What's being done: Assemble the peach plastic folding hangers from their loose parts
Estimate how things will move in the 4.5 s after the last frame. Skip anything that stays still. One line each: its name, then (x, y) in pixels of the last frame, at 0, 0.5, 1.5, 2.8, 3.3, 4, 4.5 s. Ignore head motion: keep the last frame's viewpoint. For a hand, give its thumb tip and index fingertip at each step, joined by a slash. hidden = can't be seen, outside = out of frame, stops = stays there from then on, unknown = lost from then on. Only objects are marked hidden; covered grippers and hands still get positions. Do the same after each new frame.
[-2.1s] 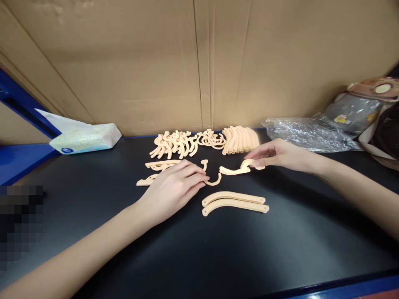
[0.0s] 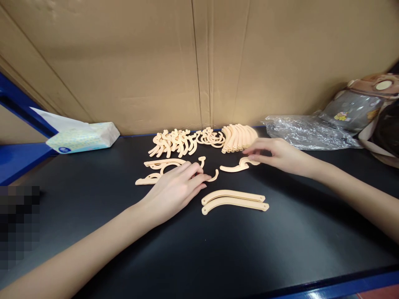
peach plastic hanger hook: (206, 177) (205, 179) (230, 203) (242, 162) (244, 158) (239, 166) (240, 166)
long peach hanger arm: (234, 201) (234, 201) (234, 201) (234, 202) (238, 210) (212, 200) (198, 183)
left hand: (204, 184)/(208, 180) (202, 179)/(202, 183) (221, 202)/(226, 203) (215, 213)/(207, 210) (215, 208)/(206, 209) (202, 162)/(204, 165) (209, 171)/(205, 184)
right hand: (248, 158)/(244, 156) (242, 168)/(236, 169) (233, 184)/(216, 178) (239, 162)/(246, 179) (241, 158)/(241, 173) (236, 170)/(235, 172) (235, 178)/(238, 174)

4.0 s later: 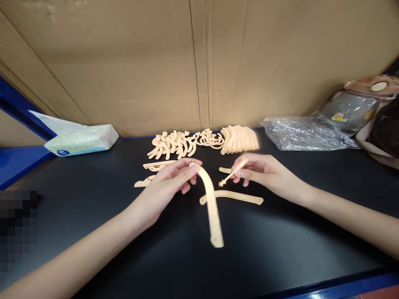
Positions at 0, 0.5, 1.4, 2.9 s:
peach plastic hanger hook: (238, 168) (239, 167) (239, 164) (230, 171)
long peach hanger arm: (211, 202) (197, 185) (199, 188) (198, 196)
left hand: (201, 164)/(203, 167) (208, 173)/(205, 186) (213, 185)/(212, 187) (218, 193)/(211, 200)
right hand: (235, 172)/(234, 174) (234, 179)/(237, 176) (235, 173)/(235, 172) (228, 176)/(228, 182)

